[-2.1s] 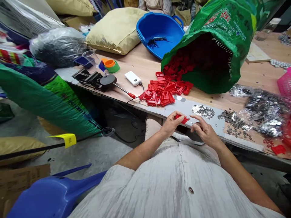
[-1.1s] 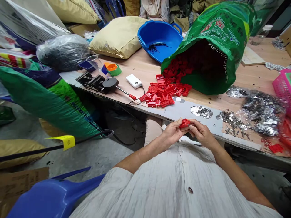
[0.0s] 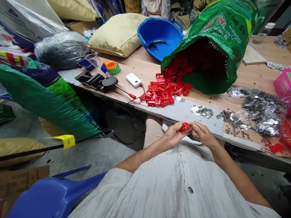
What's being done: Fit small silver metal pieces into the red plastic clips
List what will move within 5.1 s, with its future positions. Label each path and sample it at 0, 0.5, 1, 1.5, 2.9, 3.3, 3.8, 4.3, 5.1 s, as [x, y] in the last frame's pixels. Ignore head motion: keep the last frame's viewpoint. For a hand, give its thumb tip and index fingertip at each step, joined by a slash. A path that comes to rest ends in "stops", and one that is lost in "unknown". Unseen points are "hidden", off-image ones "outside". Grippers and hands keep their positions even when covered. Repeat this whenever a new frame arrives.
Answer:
red plastic clip: [186, 127] [182, 128] [178, 130] hidden hidden hidden hidden hidden hidden
red plastic clip: hidden hidden hidden hidden [184, 126] [184, 124] [185, 121] [184, 121] [187, 120]
small silver metal piece: hidden hidden hidden hidden hidden hidden [205, 113] [204, 114] [192, 122]
left hand: [182, 122]/[184, 123] [181, 123]/[181, 126] [178, 127]/[178, 128] [179, 129]/[177, 126] [184, 128]/[183, 122] [186, 127]/[184, 119] [185, 122]/[183, 114] [187, 123]/[186, 115] [192, 124]/[188, 116]
right hand: [192, 125]/[185, 126] [184, 130]/[186, 126] [181, 129]/[182, 128] [173, 109]/[170, 105] [204, 114]/[204, 114] [207, 113]/[207, 113] [207, 114]/[205, 113] [206, 116]/[204, 115] [195, 125]/[192, 124]

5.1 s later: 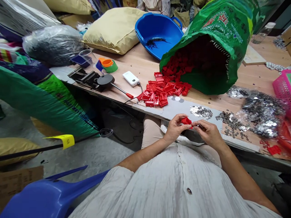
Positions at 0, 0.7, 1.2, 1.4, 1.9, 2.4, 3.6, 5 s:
right hand: [195, 127]/[191, 126] [197, 125]/[194, 125] [194, 128]/[191, 128] [193, 131]/[190, 130] [223, 119]/[221, 118] [224, 119]/[224, 118] [199, 125]/[194, 119] [194, 124]/[193, 124]

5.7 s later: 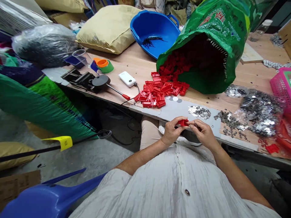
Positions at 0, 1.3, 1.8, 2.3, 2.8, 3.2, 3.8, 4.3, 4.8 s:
red plastic clip: [183, 123] [185, 128] [182, 121] stops
small silver metal piece: [188, 124] [195, 124] [191, 123] [187, 122] [186, 120] [186, 121] [187, 120] [186, 121] [189, 120]
left hand: [189, 127]/[187, 119] [190, 134]/[188, 125] [186, 126]/[184, 118] stops

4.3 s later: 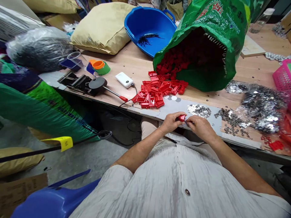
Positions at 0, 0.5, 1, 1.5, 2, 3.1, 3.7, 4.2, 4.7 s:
red plastic clip: [181, 118] [181, 119] [184, 125] [185, 126] [186, 128] hidden hidden hidden hidden
left hand: [185, 123]/[187, 116] [185, 125]/[186, 118] [183, 118]/[182, 123] [182, 120]/[186, 123] [183, 122]/[185, 125] [176, 129]/[174, 127] [156, 109]/[154, 105] [159, 108]/[158, 106] [172, 120]/[176, 113]
right hand: [188, 122]/[186, 123] [192, 123]/[189, 122] [190, 130]/[185, 121] [191, 129]/[185, 123] [192, 127]/[185, 125] [237, 134]/[236, 133] [238, 135]/[239, 135] unknown

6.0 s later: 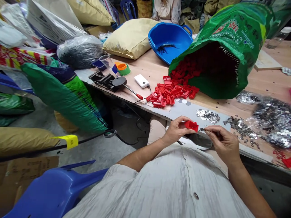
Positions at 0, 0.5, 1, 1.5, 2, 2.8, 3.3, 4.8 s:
red plastic clip: [191, 126] [192, 129] [191, 128] [193, 132] [193, 135] [189, 128] [188, 125] [189, 122]
left hand: [196, 133]/[192, 123] [199, 135]/[196, 127] [198, 135]/[194, 127] [199, 137]/[197, 129] [199, 142]/[197, 134] [191, 131]/[189, 125] [190, 127]/[188, 122] [193, 129]/[192, 121]
right hand: [206, 132]/[205, 130] [200, 132]/[196, 130] [204, 130]/[201, 127] [197, 130]/[201, 131] [197, 136]/[200, 135] [210, 120]/[208, 121] [210, 118]/[210, 118] [200, 129]/[196, 123]

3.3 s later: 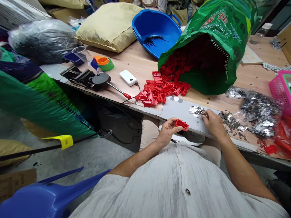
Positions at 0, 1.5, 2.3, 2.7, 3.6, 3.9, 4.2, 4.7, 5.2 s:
red plastic clip: [181, 125] [182, 122] [182, 120] [182, 121] [184, 126] [184, 128] [181, 132] hidden hidden
left hand: [183, 128]/[181, 122] [186, 128]/[185, 120] [184, 125]/[186, 119] [185, 125]/[186, 120] [182, 120]/[182, 124] [182, 121]/[183, 124] [182, 127]/[179, 130] [181, 133]/[178, 129] [154, 109]/[154, 103]
right hand: [202, 116]/[202, 116] [193, 127]/[189, 122] [189, 125]/[186, 124] [188, 125]/[185, 125] [189, 131]/[184, 123] [191, 128]/[184, 126] [197, 125]/[194, 122] [200, 116]/[199, 117] [198, 116]/[200, 118]

